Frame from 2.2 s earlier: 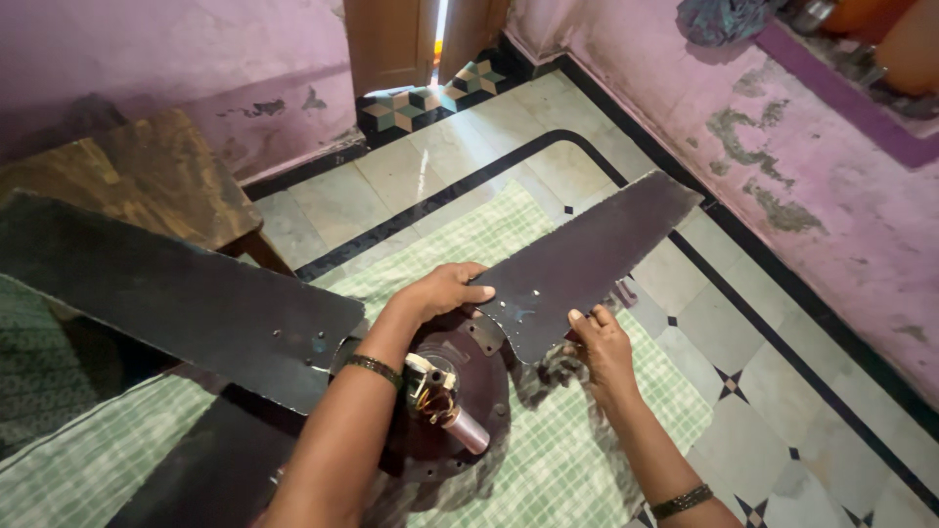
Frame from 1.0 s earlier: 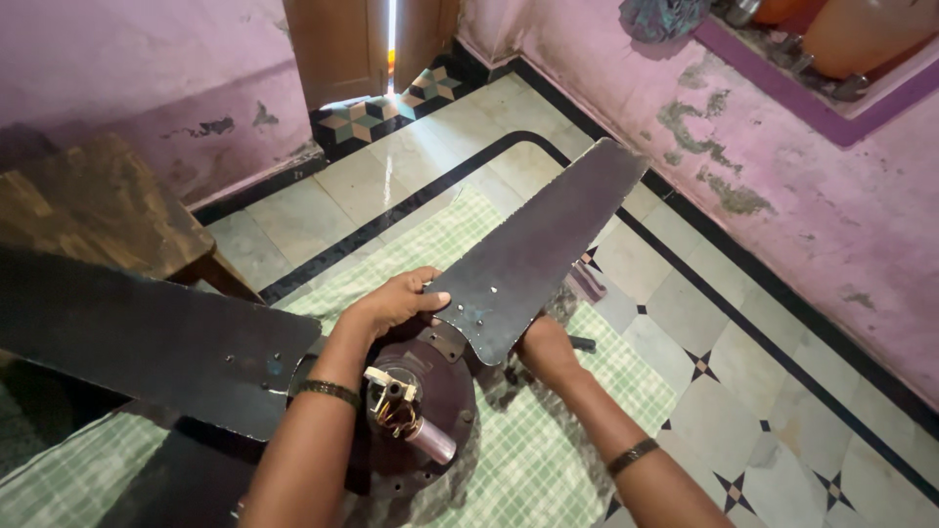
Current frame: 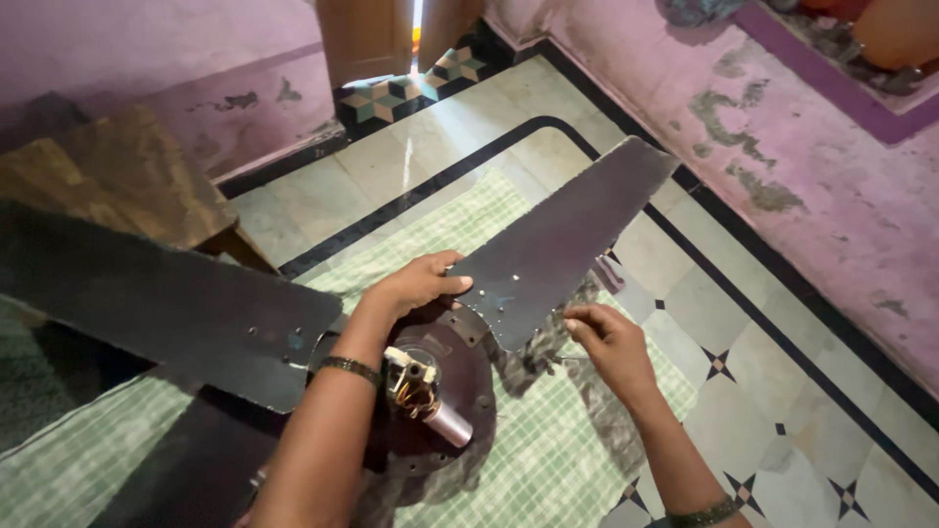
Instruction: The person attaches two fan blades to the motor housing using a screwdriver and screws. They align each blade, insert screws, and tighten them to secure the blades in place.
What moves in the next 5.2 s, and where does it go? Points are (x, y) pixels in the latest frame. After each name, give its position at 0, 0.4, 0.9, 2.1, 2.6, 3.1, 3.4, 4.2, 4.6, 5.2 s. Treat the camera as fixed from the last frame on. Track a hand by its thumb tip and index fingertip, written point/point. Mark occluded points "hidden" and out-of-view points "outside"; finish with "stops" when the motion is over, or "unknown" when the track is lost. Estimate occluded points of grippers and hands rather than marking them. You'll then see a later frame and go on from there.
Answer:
small metal screw: (565, 318) (490, 325) (488, 328) (495, 373) (494, 372) (493, 382) (497, 363) (471, 334) stops
left hand: (468, 282)/(465, 260) (473, 283)/(475, 266) stops
right hand: (571, 322)/(568, 314) (498, 334)/(497, 323) (494, 340)/(493, 327) (499, 383)/(497, 370) (499, 383)/(496, 368) (497, 395)/(493, 384) (502, 377)/(503, 365) (474, 352)/(474, 331) (479, 344)/(483, 334) (478, 343)/(481, 335)

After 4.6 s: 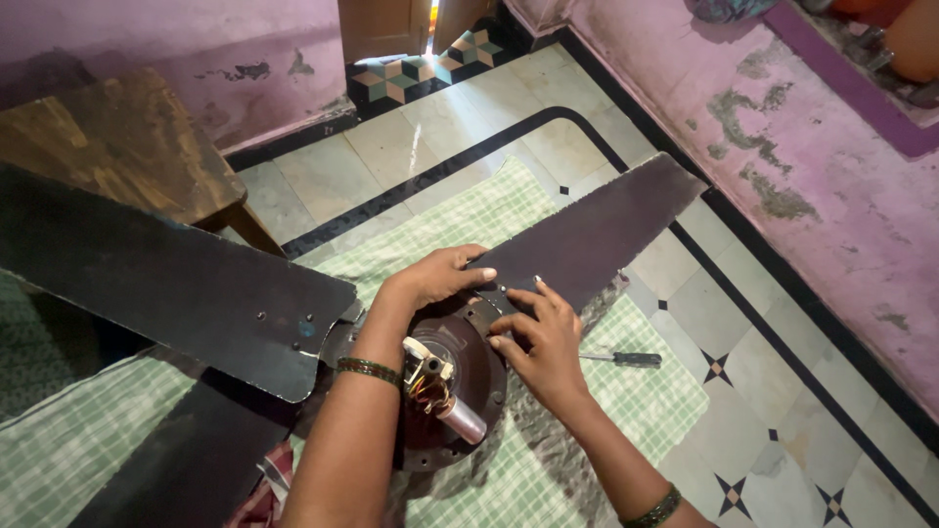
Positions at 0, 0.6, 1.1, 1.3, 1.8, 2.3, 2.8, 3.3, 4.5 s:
right hand: (495, 343)/(499, 333) (494, 342)/(497, 334) (573, 321)/(574, 312) (600, 340)/(598, 335) (566, 377)/(567, 366) (562, 370)/(566, 360) (536, 347)/(532, 334) (497, 341)/(488, 329) (495, 348)/(488, 329)

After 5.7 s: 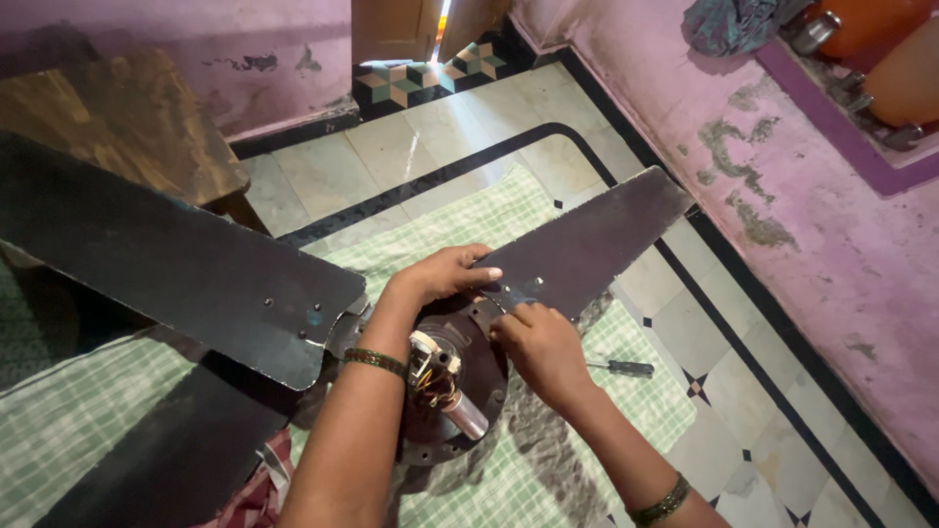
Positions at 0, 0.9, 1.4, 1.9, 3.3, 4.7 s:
black-handled screwdriver: (615, 367) (615, 367) (615, 367) (615, 367) (615, 367) (527, 337)
right hand: (497, 336)/(500, 331) (489, 343)/(508, 332) (504, 338)/(505, 334) (494, 336)/(503, 334) (485, 336)/(510, 331) (556, 346)/(540, 330)

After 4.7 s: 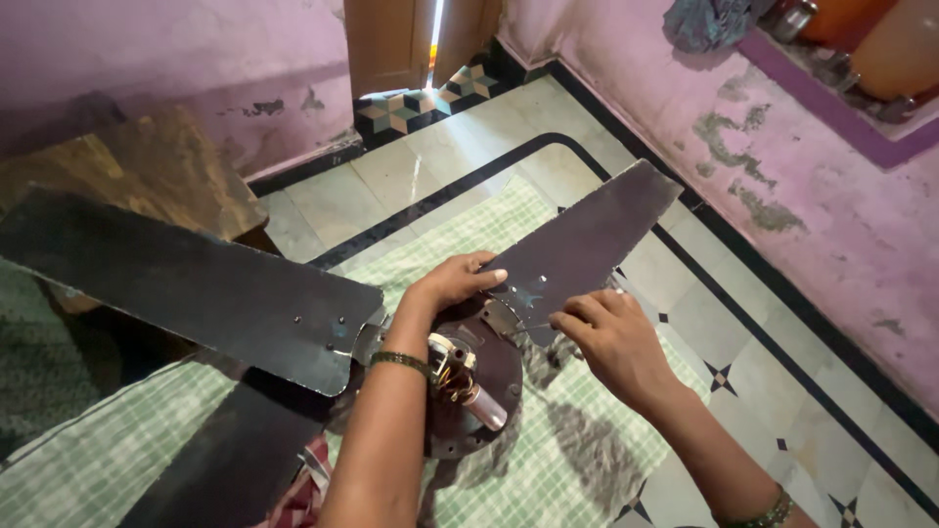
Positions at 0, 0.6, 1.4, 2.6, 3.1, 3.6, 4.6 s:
black-handled screwdriver: (546, 324) (539, 325) (531, 322) (513, 322) (513, 319) (512, 321) (527, 316)
right hand: (574, 330)/(557, 316) (570, 335)/(547, 317) (559, 335)/(537, 316) (531, 319)/(528, 312) (526, 308)/(534, 309) (531, 314)/(538, 313) (555, 314)/(543, 304)

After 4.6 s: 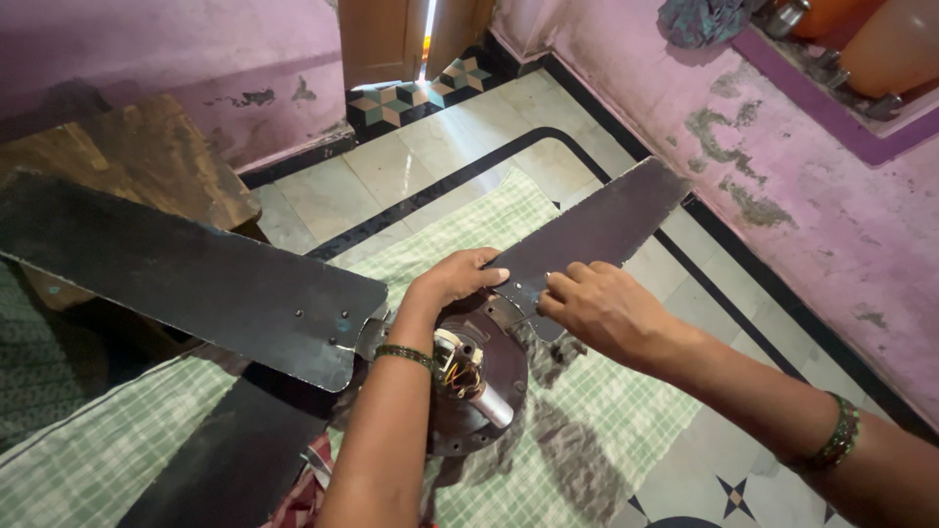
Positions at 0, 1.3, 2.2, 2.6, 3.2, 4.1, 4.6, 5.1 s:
black-handled screwdriver: (540, 315) (568, 322) (632, 359) (672, 362) stops
left hand: (507, 276)/(511, 270) (506, 275)/(510, 269) (505, 274)/(509, 267) (505, 276)/(508, 269) (496, 277)/(497, 265) (489, 273)/(490, 263) (483, 271)/(483, 263) (479, 269)/(478, 261)
right hand: (566, 313)/(553, 302) (581, 330)/(586, 320) (625, 371)/(630, 364) (570, 365)/(574, 349) (555, 327)/(550, 319) (559, 330)/(545, 307) (549, 319)/(544, 306) (533, 300)/(526, 284)

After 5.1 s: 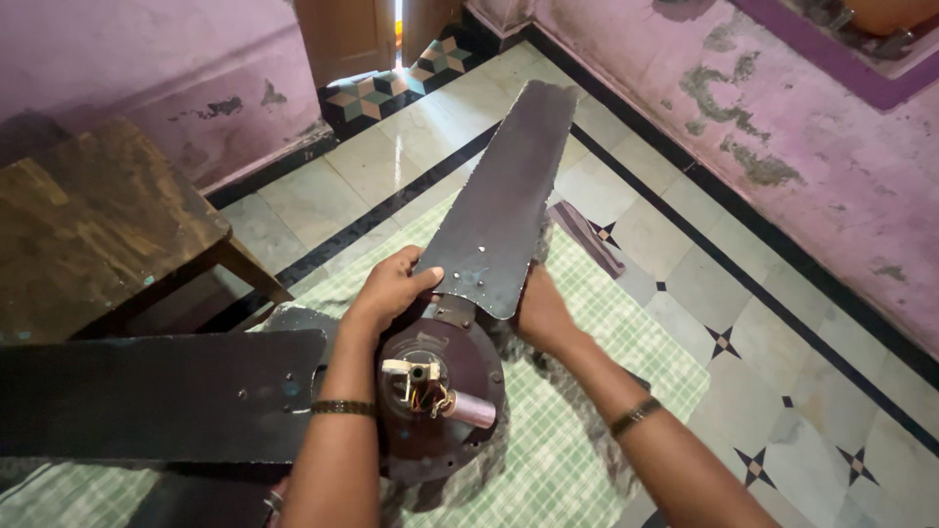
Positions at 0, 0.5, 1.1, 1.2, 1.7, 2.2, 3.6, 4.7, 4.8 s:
small metal screw: hidden hidden hidden hidden hidden hidden (544, 268) (440, 305) (440, 306)
right hand: (505, 297)/(496, 281) (526, 313)/(520, 302) (546, 342)/(530, 325) (553, 334)/(540, 322) (518, 277)/(513, 247) (521, 339)/(526, 332) (549, 270)/(548, 265) (450, 316)/(443, 299) (450, 316)/(446, 300)

